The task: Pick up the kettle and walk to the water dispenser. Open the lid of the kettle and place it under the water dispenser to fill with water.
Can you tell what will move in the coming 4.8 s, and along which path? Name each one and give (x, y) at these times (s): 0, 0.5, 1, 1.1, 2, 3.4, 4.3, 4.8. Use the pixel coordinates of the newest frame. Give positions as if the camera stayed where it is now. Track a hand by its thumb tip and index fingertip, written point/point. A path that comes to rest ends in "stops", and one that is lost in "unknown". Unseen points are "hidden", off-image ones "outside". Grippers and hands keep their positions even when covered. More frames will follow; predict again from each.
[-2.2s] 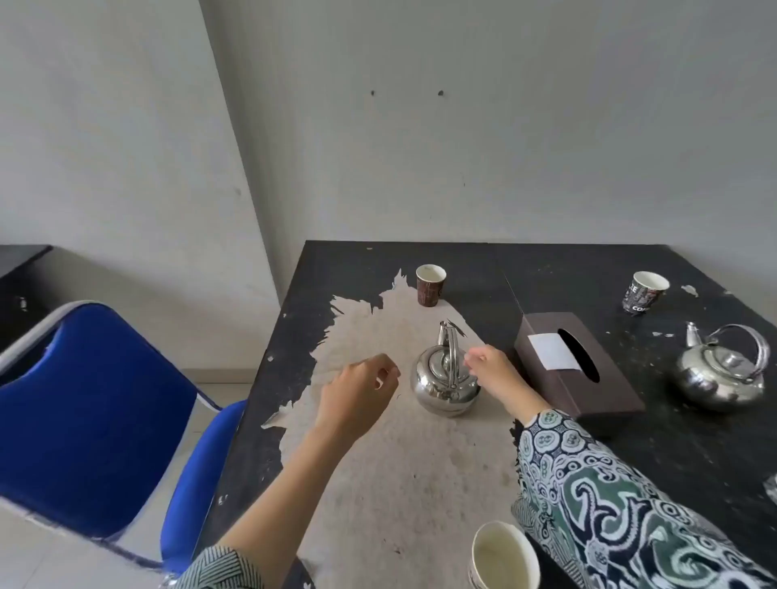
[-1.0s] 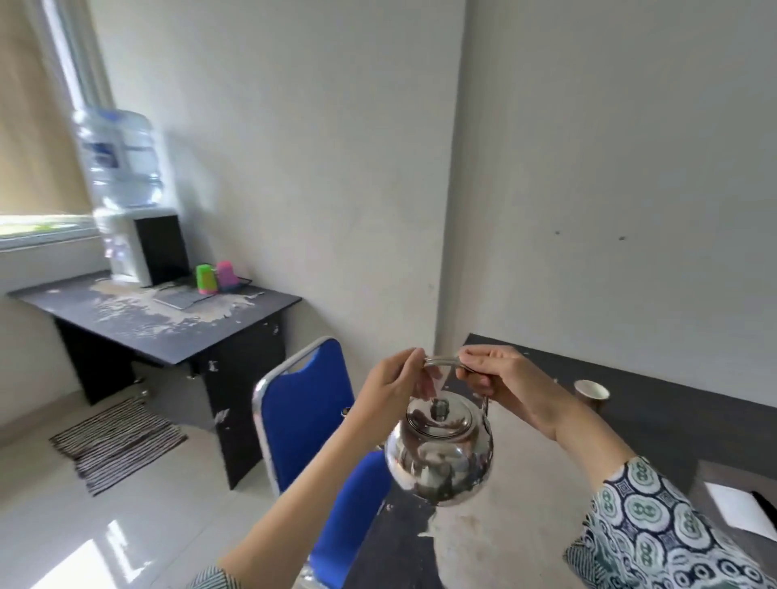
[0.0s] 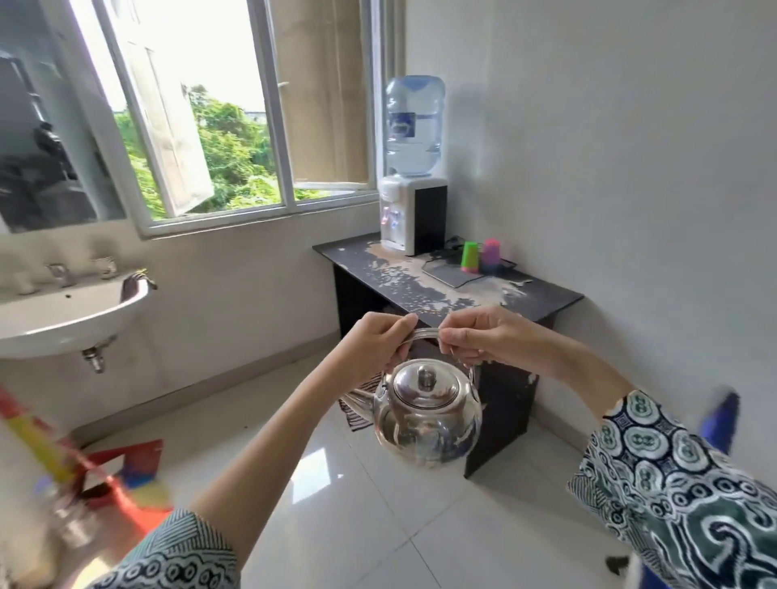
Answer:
small stainless steel kettle: (426, 415) (368, 285) (343, 249) (338, 242) (362, 234) (373, 242) stops
round steel kettle lid: (426, 384) (366, 266) (341, 236) (337, 230) (361, 226) (374, 235) (389, 233) (382, 244)
left hand: (417, 313)/(401, 352) (356, 243)/(350, 257) (337, 224)/(334, 232) (334, 221)/(331, 228) (361, 223)/(361, 228) (371, 241)/(382, 235) (371, 240)/(382, 235) (366, 236)/(377, 231)
right hand: (439, 339)/(440, 354) (370, 249)/(366, 253) (345, 228)/(344, 228) (341, 224)/(340, 224) (365, 226)/(363, 226) (372, 237)/(381, 243) (394, 238)/(388, 241) (387, 247)/(388, 251)

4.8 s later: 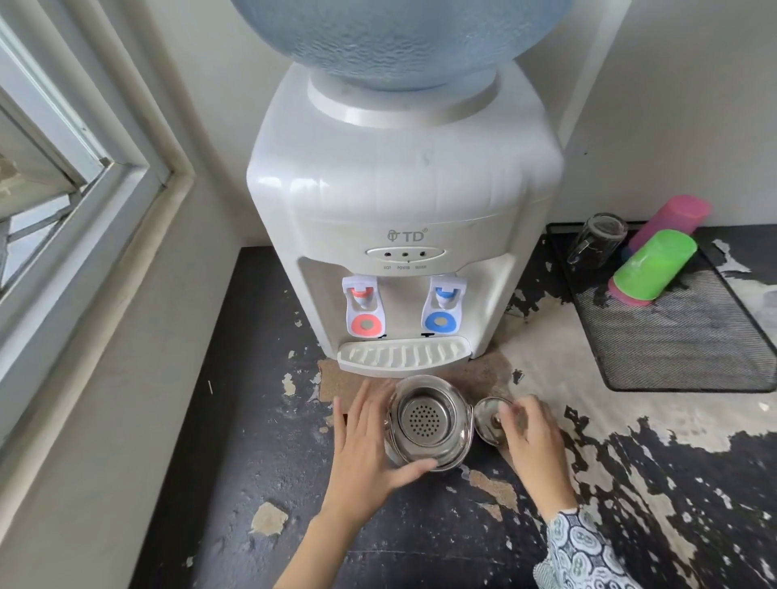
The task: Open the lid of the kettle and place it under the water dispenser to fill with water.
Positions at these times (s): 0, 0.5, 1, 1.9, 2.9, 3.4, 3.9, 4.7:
small stainless steel kettle: (427, 425) (399, 410) (368, 367) (358, 366) (364, 365) stops
left hand: (442, 459)/(398, 381) (411, 460)/(362, 377) (366, 380)/(336, 324) (377, 391)/(331, 334) (379, 384)/(333, 325) stops
right hand: (496, 408)/(506, 414) (430, 399)/(434, 369) (389, 335)/(403, 317) (369, 335)/(373, 347) (381, 365)/(380, 339) (379, 368)/(378, 337) stops

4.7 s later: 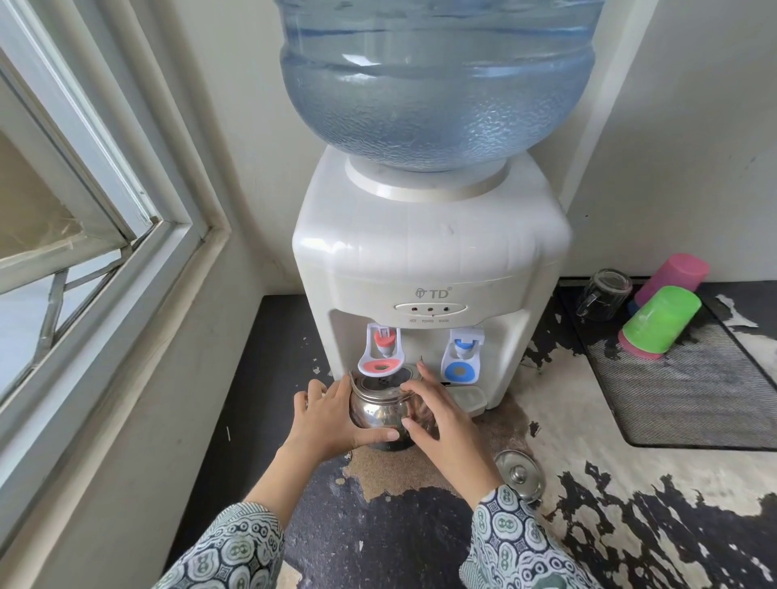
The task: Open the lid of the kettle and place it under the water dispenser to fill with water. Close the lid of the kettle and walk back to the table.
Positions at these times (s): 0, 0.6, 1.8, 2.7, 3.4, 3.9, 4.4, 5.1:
small stainless steel kettle: (382, 409) (383, 409) (388, 416) (386, 415) (415, 461) (423, 481) (423, 479) (414, 485)
round steel kettle lid: (517, 476) (517, 476) (517, 476) (517, 476) (517, 476) (507, 474) (464, 428) (415, 462)
red dispenser tap lever: (380, 364) (380, 364) (382, 380) (388, 372) stops
left hand: (397, 431)/(358, 375) (397, 430)/(357, 374) (398, 433)/(358, 374) (404, 448)/(354, 387) (428, 519)/(372, 422) (427, 534)/(379, 431) stops
right hand: (402, 420)/(398, 385) (400, 421)/(396, 386) (393, 372)/(392, 382) (409, 376)/(423, 356) (439, 466)/(451, 440) (480, 476)/(494, 458) (470, 442)/(463, 427) (427, 481)/(404, 454)

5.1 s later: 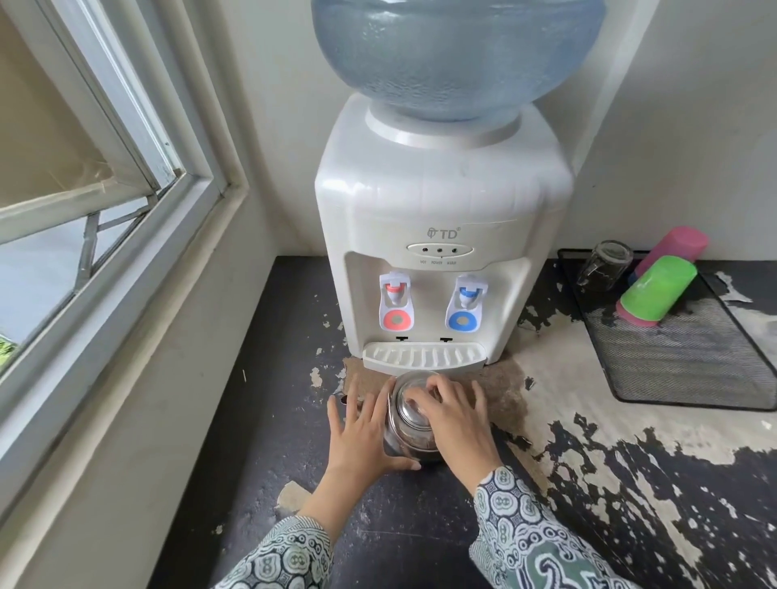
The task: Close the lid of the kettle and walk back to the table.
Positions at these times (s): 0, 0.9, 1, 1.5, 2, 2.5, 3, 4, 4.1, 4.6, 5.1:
small stainless steel kettle: (415, 421) (422, 418) (424, 425) (429, 424) (604, 466) outside hidden hidden hidden hidden hidden
round steel kettle lid: (418, 401) (423, 407) (424, 405) (429, 409) (608, 448) outside hidden hidden hidden hidden hidden
left hand: (424, 459)/(385, 373) (424, 446)/(412, 379) (423, 426)/(410, 381) (415, 390)/(398, 391) (584, 426)/(577, 418) outside unknown
right hand: (428, 416)/(407, 391) (428, 432)/(423, 393) (438, 420)/(427, 398) (453, 400)/(443, 396) (659, 445)/(638, 441) outside unknown

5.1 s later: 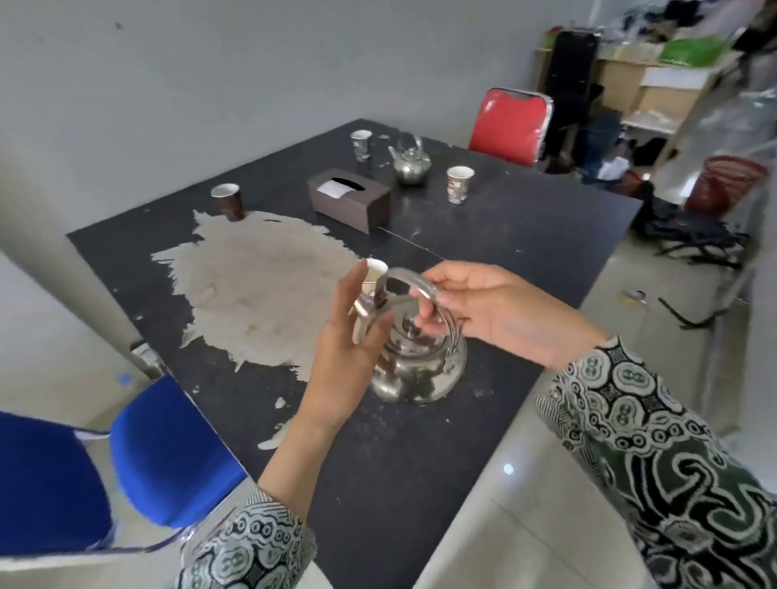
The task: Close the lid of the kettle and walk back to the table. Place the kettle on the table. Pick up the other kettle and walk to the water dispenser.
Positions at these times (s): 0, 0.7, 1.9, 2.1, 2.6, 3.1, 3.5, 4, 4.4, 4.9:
small stainless steel kettle: (413, 355) (341, 188) (297, 247) stops
stainless steel kettle: (410, 165) (410, 165) (410, 165) (410, 165) (410, 165) (410, 165) (413, 166) (407, 179) (396, 150) (378, 148)
round steel kettle lid: (410, 332) (334, 167) (292, 236) (293, 234) (292, 234) (292, 234) (292, 234) (292, 234) (292, 234) hidden
left hand: (390, 312)/(375, 261) (364, 204)/(344, 160) (299, 272)/(293, 233) (297, 266)/(293, 231) (314, 191)/(315, 184) (386, 130)/(384, 133) (403, 148)/(404, 150) (390, 168)/(392, 167) (391, 138)/(390, 135) (384, 87)/(359, 64)
right hand: (430, 302)/(408, 300) (351, 127)/(334, 114) (317, 247)/(305, 236) (320, 247)/(304, 233) (349, 213)/(342, 225) (414, 140)/(411, 151) (435, 132)/(429, 134) (416, 138)/(412, 141) (414, 93)/(410, 88) (410, 62)/(408, 60)

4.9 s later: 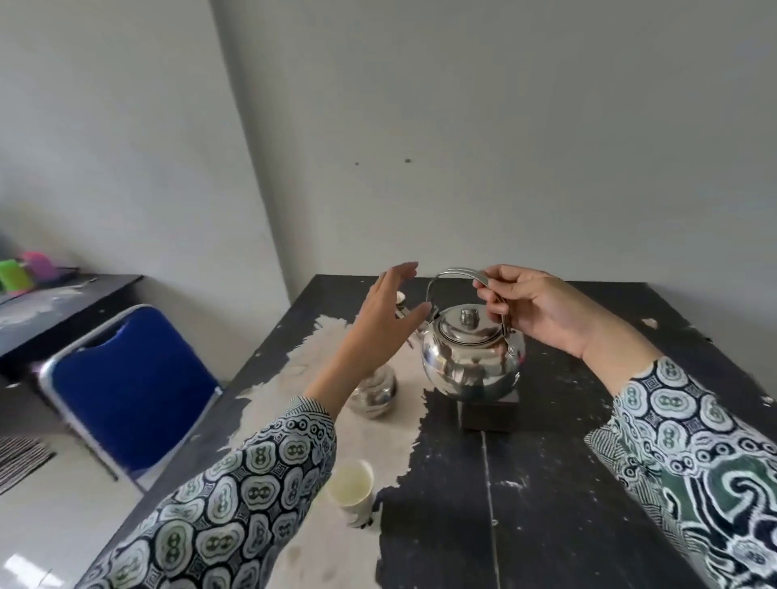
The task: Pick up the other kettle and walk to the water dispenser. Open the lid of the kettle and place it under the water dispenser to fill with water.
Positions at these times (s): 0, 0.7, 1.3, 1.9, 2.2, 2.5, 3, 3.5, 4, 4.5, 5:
stainless steel kettle: (472, 353) outside outside outside outside outside outside outside outside outside outside
left hand: (430, 303)/(417, 264) outside outside outside outside outside outside outside outside outside outside
right hand: (485, 289)/(472, 285) outside outside outside outside outside outside outside outside outside outside

